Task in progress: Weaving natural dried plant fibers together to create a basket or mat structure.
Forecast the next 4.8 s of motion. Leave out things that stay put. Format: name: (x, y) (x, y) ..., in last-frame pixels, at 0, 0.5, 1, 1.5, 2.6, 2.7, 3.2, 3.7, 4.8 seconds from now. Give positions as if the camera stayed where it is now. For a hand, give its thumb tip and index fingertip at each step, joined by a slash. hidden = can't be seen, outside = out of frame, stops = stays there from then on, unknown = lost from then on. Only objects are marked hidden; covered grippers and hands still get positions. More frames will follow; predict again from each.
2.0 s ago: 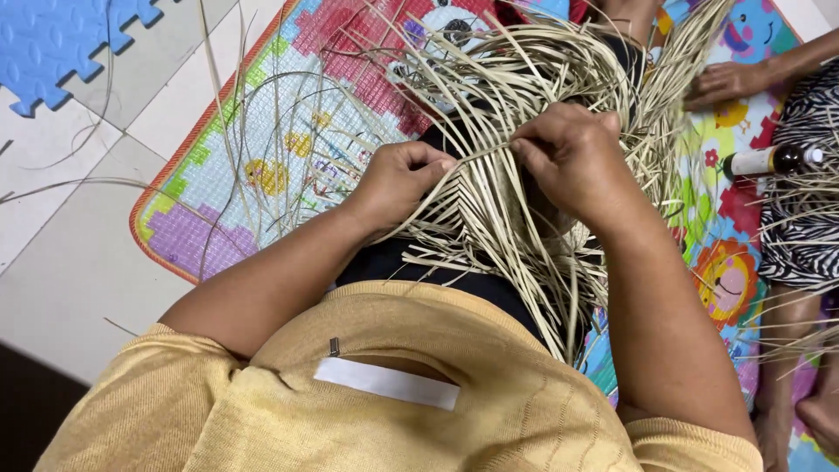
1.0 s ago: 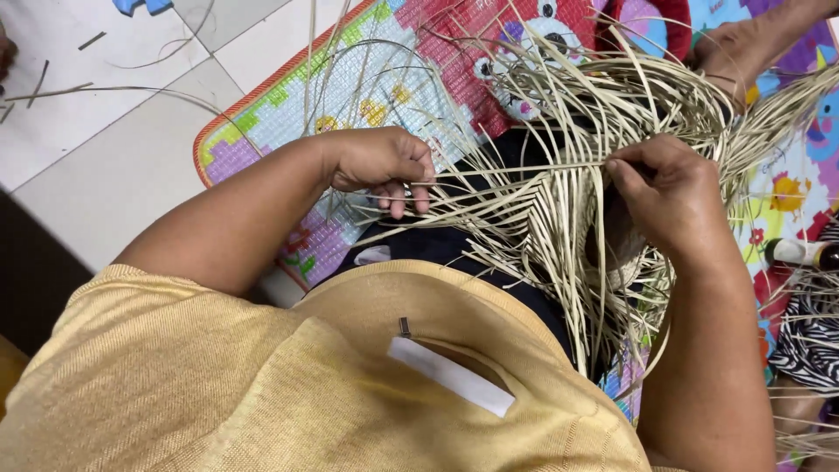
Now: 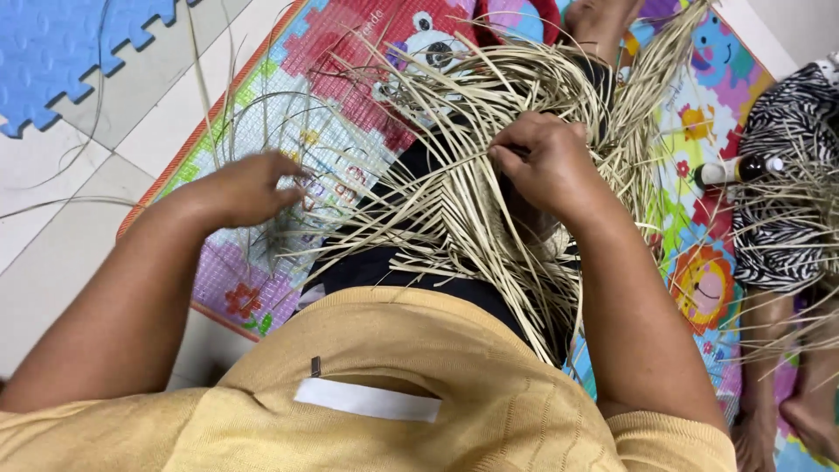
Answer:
left hand: (297, 194)/(298, 180) (467, 159)/(454, 175) (462, 164)/(443, 151) (473, 163)/(453, 191) (449, 170)/(440, 182) (447, 182)/(444, 186) (432, 176)/(439, 175) (438, 184)/(442, 185) (439, 186)/(441, 188)
right hand: (497, 156)/(493, 151) (496, 158)/(494, 158) (577, 116)/(565, 116) (483, 196)/(479, 184) (481, 184)/(475, 153) (480, 183)/(475, 153) (481, 188)/(476, 154) (483, 200)/(477, 158) (546, 163)/(517, 142)

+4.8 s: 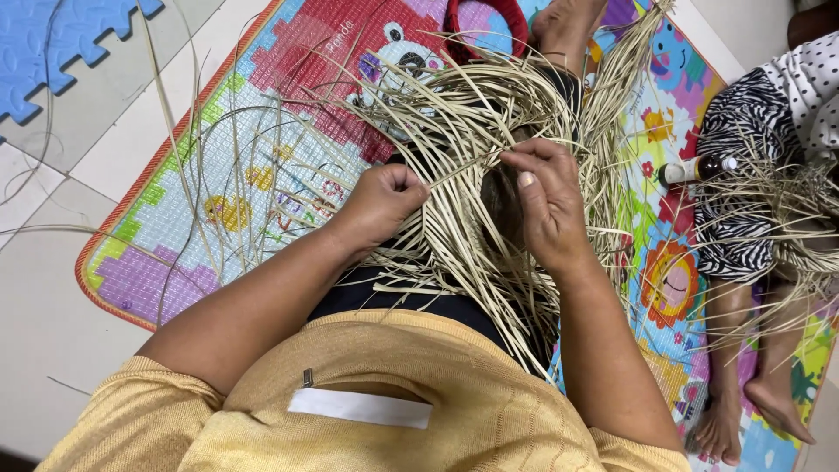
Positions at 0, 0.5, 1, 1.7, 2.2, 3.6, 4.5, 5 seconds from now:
right hand: (529, 173)/(499, 152) (480, 194)/(493, 176) (477, 187)/(492, 172) (472, 223)/(487, 160) (464, 216)/(494, 161) (433, 201)/(435, 190) (439, 204)/(442, 199) (439, 204)/(442, 198)

